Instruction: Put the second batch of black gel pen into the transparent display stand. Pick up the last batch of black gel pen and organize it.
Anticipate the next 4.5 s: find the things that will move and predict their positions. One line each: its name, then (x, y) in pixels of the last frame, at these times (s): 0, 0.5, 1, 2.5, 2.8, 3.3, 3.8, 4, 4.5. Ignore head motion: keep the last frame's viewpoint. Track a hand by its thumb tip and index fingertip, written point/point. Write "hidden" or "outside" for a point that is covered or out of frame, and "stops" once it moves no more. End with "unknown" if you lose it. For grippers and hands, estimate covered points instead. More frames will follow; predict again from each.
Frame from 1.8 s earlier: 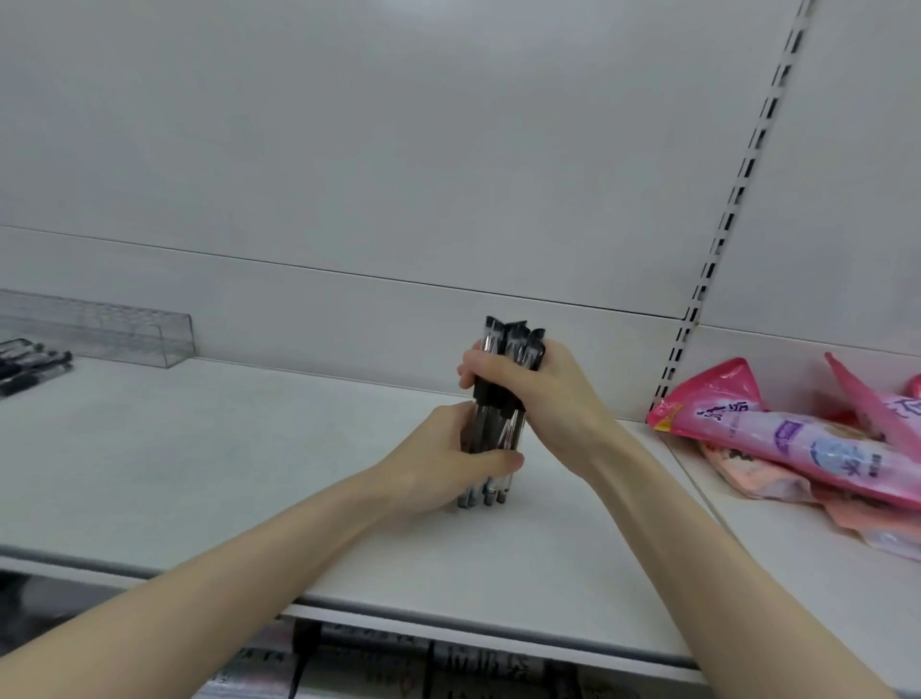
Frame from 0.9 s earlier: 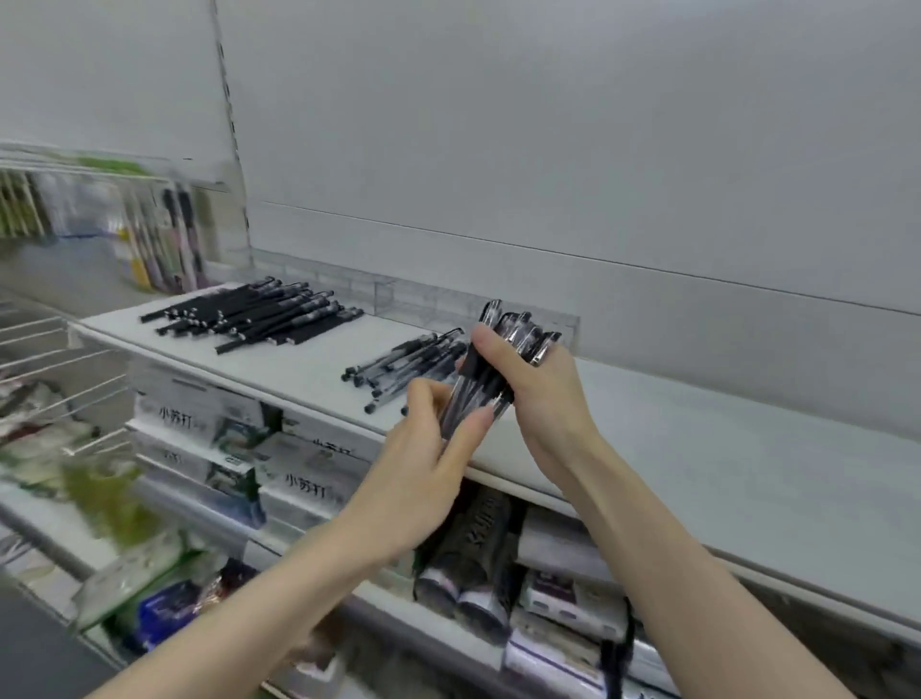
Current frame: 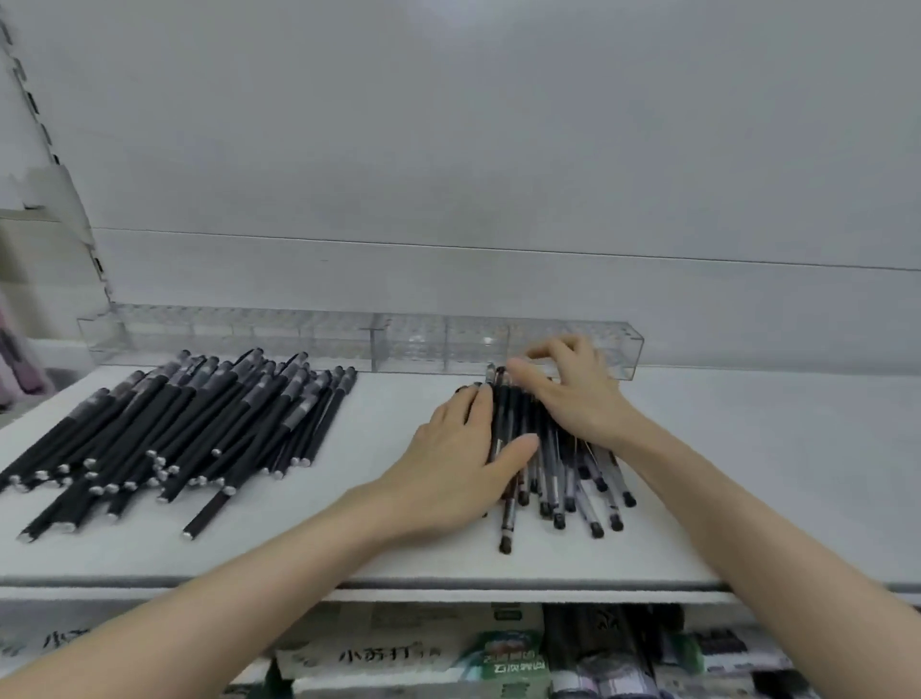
black gel pen: hidden hidden hidden hidden (31, 346) (27, 304) (88, 231) (81, 241) (100, 278)
black gel pen: hidden hidden hidden hidden (49, 295) (22, 294) (24, 293) (32, 289) (47, 296)
black gel pen: hidden hidden hidden (102, 378) (35, 318) outside outside (4, 289) (20, 295)
left hand: (535, 431)/(496, 375) (514, 414)/(503, 391) (252, 328)/(268, 345) (112, 388)/(102, 408) (35, 317)/(56, 314) (6, 320)/(26, 310) outside/(29, 323) outside/(43, 313) (9, 303)/(54, 320)
right hand: (507, 358)/(521, 352) (515, 375)/(528, 355) (332, 311)/(340, 316) (125, 379)/(165, 364) (82, 342)/(120, 318) outside/(24, 242) (79, 198)/(91, 168) (72, 210)/(76, 179) (98, 247)/(95, 228)

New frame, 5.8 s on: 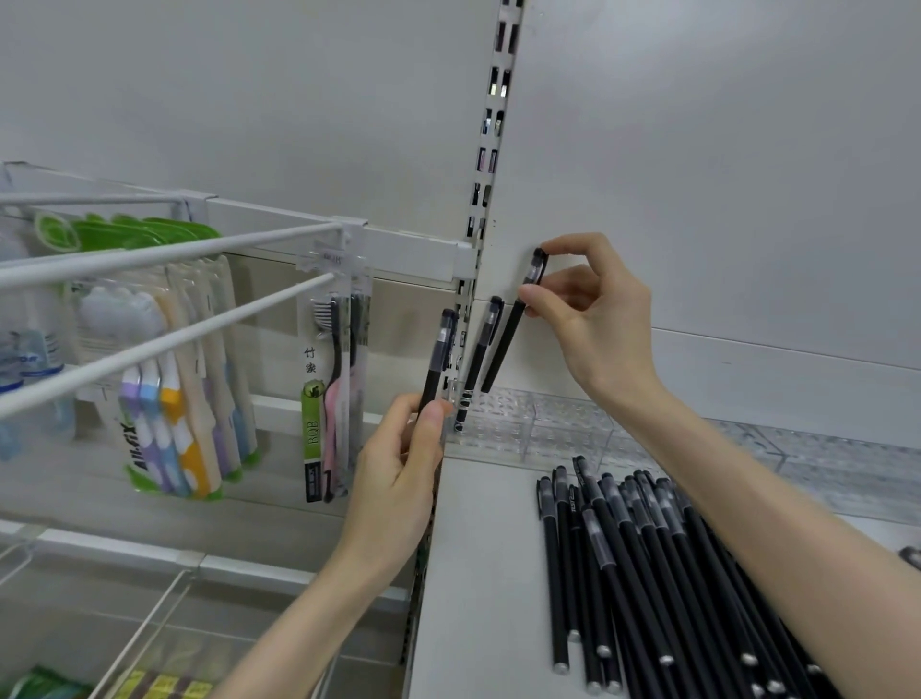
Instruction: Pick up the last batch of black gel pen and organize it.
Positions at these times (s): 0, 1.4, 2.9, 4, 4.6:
black gel pen: (514, 321) (496, 354) stops
black gel pen: (432, 382) (546, 334) (519, 354) stops
left hand: (436, 401)/(460, 413) (503, 419)/(499, 392) (530, 432)/(506, 414) (602, 555)/(594, 586) (631, 477)/(621, 469)
right hand: (523, 289)/(540, 255) (566, 295)/(582, 256) (535, 325)/(532, 296) (706, 536)/(667, 502) (679, 470)/(652, 423)

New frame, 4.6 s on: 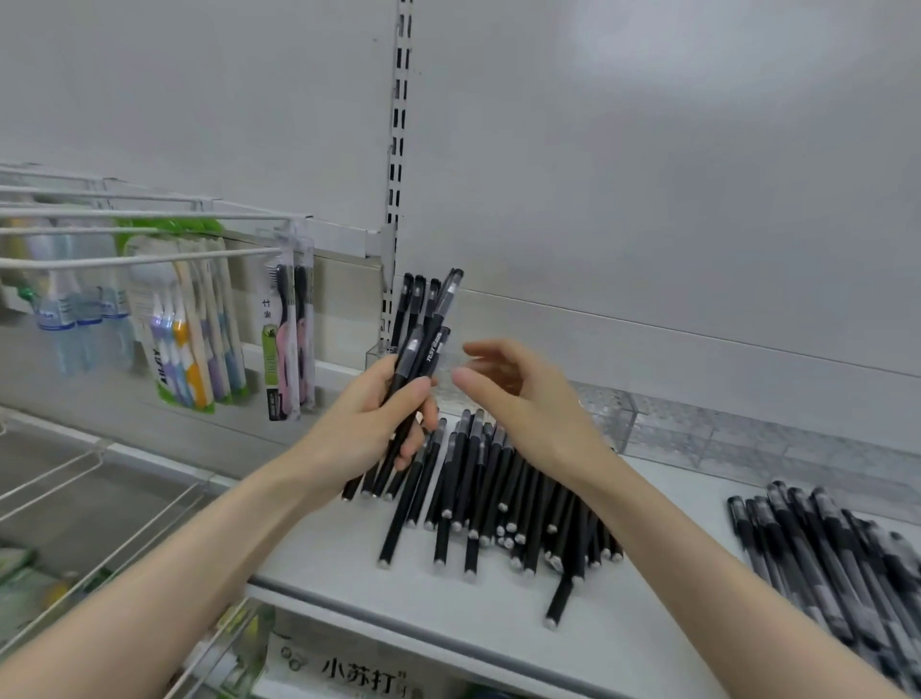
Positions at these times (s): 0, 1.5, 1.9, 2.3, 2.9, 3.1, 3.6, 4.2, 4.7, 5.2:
black gel pen: (419, 386) (437, 329) stops
black gel pen: (432, 331) (408, 315) (422, 313) (449, 298) (447, 318) (447, 328) stops
black gel pen: (396, 396) (382, 352) (392, 351) (379, 349) (395, 328) (406, 332) (424, 334) (481, 291) (462, 324) (467, 332)
left hand: (429, 376)/(438, 379) (403, 331)/(401, 339) (418, 338)/(416, 345) (394, 320)/(408, 337) (392, 321)/(409, 325) (402, 335)/(419, 332) (423, 350)/(418, 352) (435, 373)/(451, 361) (436, 376)/(448, 368) (441, 378)/(451, 363)
right hand: (452, 370)/(455, 345) (441, 296)/(440, 280) (423, 291)/(429, 264) (466, 269)/(478, 238) (454, 295)/(458, 268) (456, 304)/(458, 280) (429, 310)/(433, 287) (498, 260)/(505, 239) (477, 295)/(473, 275) (475, 305)/(474, 285)

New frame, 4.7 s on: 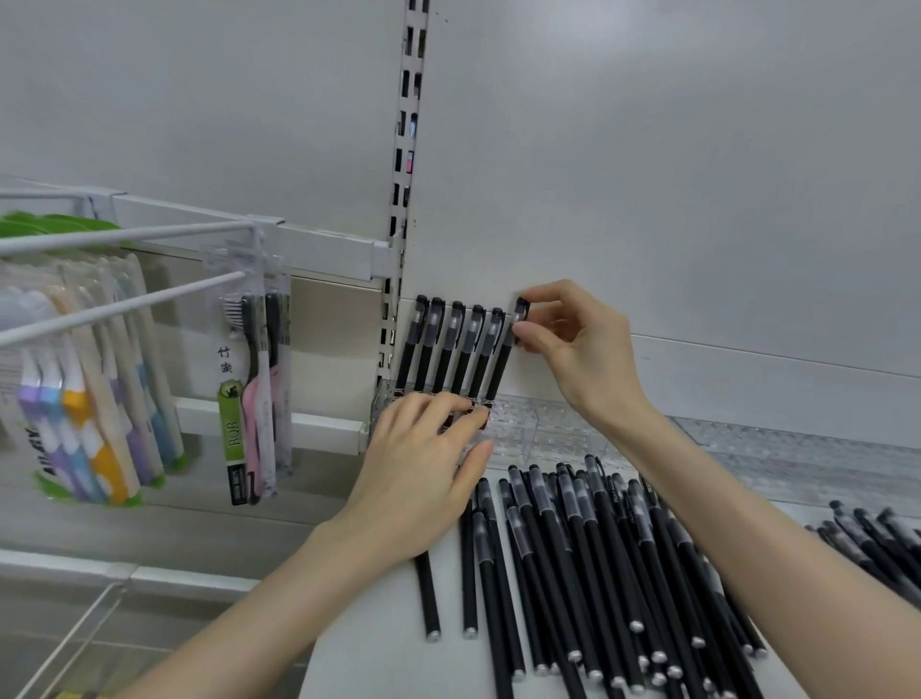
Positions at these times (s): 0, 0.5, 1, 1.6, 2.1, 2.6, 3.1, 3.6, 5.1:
black gel pen: hidden hidden hidden hidden (456, 582) (516, 488) (557, 333) (540, 335) (520, 369)
black gel pen: hidden hidden hidden hidden (432, 585) (517, 486) (472, 356) (461, 362) (579, 329)
left hand: (485, 436)/(482, 414) (502, 444)/(487, 410) (511, 531)/(454, 481) (520, 540)/(469, 521) (495, 523)/(488, 554) (567, 437)/(588, 460) (489, 349)/(495, 380) (462, 375)/(486, 386) (523, 450)/(527, 402)
right hand: (518, 323)/(517, 300) (517, 336)/(512, 310) (570, 474)/(560, 461) (577, 532)/(553, 475) (586, 526)/(557, 479) (580, 399)/(580, 399) (602, 281)/(615, 279) (561, 290)/(566, 274) (587, 295)/(613, 265)

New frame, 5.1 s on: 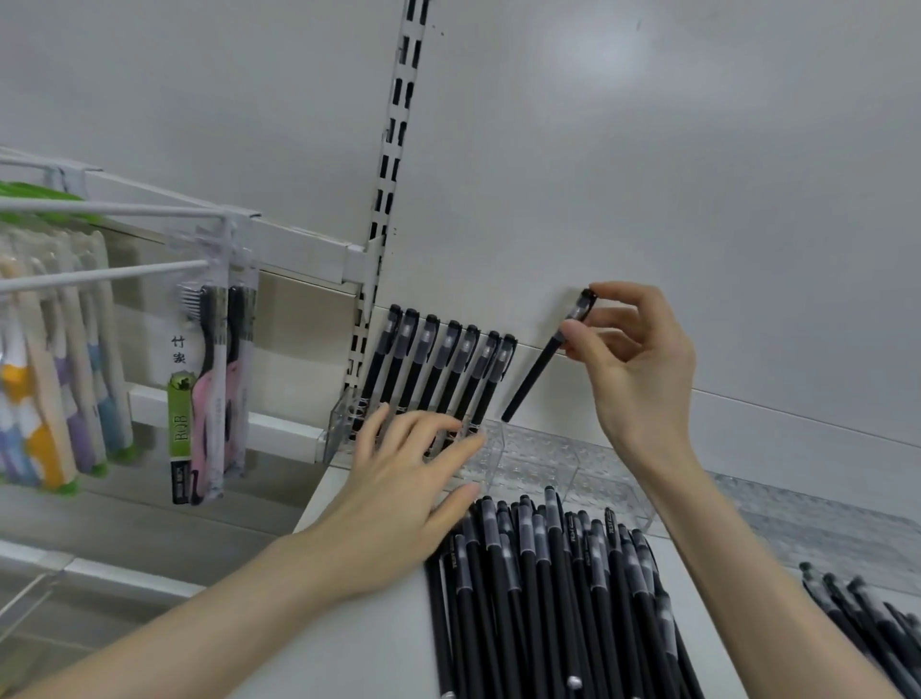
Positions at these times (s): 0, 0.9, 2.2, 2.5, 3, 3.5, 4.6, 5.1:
black gel pen: (548, 355) (513, 400) stops
black gel pen: hidden hidden (396, 570) (501, 464) (547, 369) (558, 363) (524, 406) (524, 406)
black gel pen: hidden hidden hidden (483, 454) (456, 420) (470, 371) (554, 384) (571, 369)
black gel pen: hidden hidden hidden (431, 573) (402, 486) (441, 433) (455, 423) (474, 394)
left hand: (478, 476)/(492, 425) (488, 468)/(486, 431) (451, 517)/(451, 554) (541, 455)/(546, 456) (489, 409)/(495, 405) (488, 360)/(500, 362) (502, 399)/(512, 407) (484, 399)/(509, 407)
right hand: (562, 321)/(588, 292) (541, 376)/(540, 351) (570, 544)/(544, 502) (553, 440)/(555, 396) (583, 316)/(604, 308) (571, 323)/(599, 294) (587, 348)/(613, 312) (584, 336)/(611, 304)

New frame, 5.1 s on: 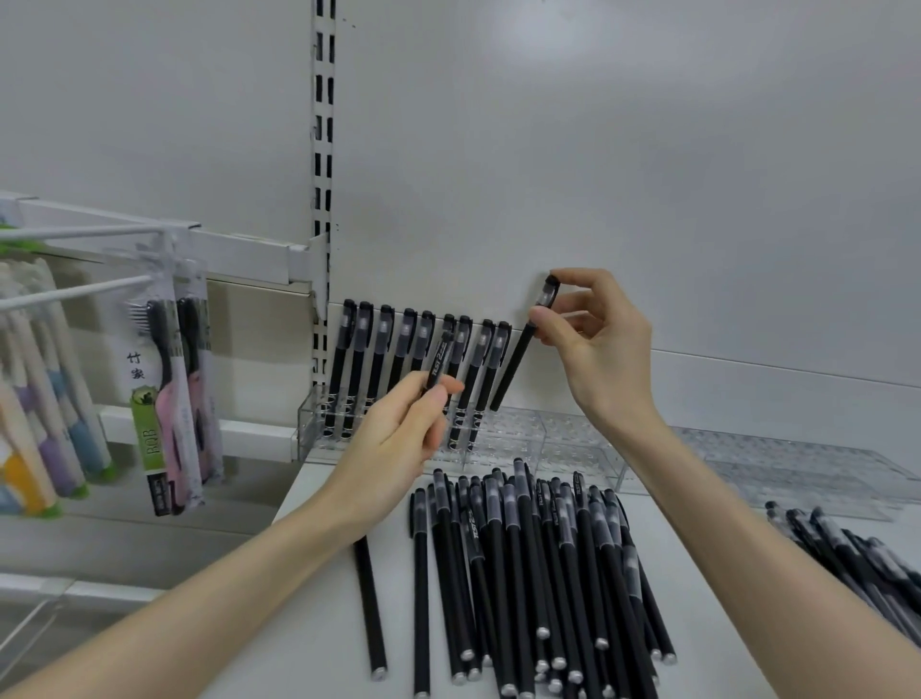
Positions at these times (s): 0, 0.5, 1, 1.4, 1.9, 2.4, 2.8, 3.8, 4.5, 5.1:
black gel pen: (524, 343) (508, 375) (520, 377) stops
black gel pen: (433, 378) (454, 390) (465, 396) (515, 376) (528, 374) (524, 392) stops
black gel pen: hidden hidden hidden hidden hidden hidden hidden hidden (539, 415) (572, 373)
small bunch of black gel pens: hidden hidden hidden hidden hidden hidden hidden (411, 544) (492, 429) (492, 409)
left hand: (439, 380)/(465, 386) (456, 401)/(474, 402) (461, 412)/(481, 405) (488, 420)/(486, 403) (494, 457)/(500, 422) (499, 456)/(502, 423) (472, 521)/(426, 480) (468, 519)/(441, 535) (546, 404)/(540, 421) (527, 372)/(529, 385)
right hand: (532, 309)/(550, 275) (525, 342)/(524, 312) (506, 349)/(509, 329) (530, 336)/(550, 296) (534, 338)/(543, 309) (534, 354)/(540, 323) (518, 468)/(512, 456) (522, 519)/(505, 490) (563, 363)/(578, 362) (602, 332)/(624, 301)

